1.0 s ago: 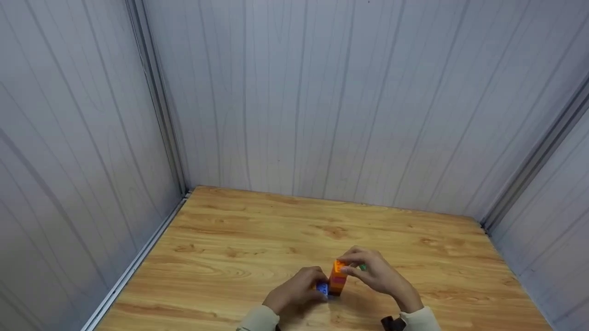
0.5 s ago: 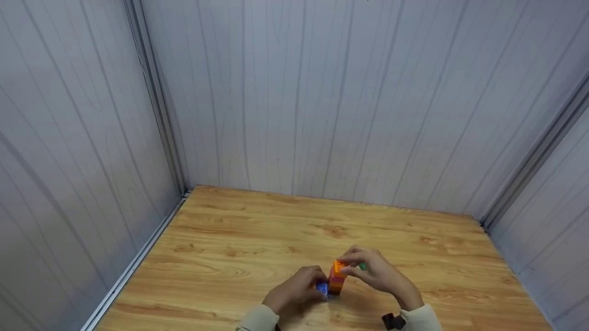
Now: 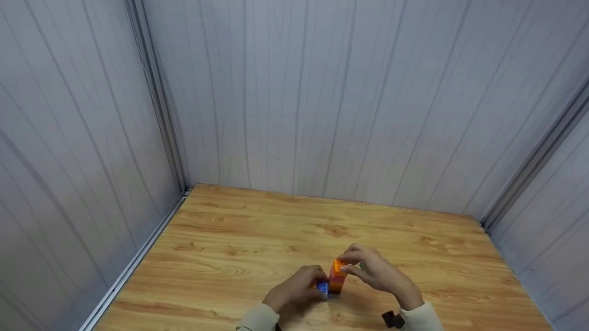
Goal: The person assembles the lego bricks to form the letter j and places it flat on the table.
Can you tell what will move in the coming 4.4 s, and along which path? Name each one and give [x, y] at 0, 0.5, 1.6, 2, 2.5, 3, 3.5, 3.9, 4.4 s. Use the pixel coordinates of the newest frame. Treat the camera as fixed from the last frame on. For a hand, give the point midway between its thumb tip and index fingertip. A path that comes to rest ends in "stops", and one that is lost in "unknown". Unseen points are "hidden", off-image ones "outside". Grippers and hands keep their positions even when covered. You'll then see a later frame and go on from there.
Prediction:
left hand: [327, 288] [327, 288] [327, 288] [325, 288] [313, 284] [315, 283] [318, 279] [317, 276] [318, 274]
right hand: [335, 263] [334, 263] [333, 265] [333, 265] [338, 271] [339, 262] [338, 251] stops

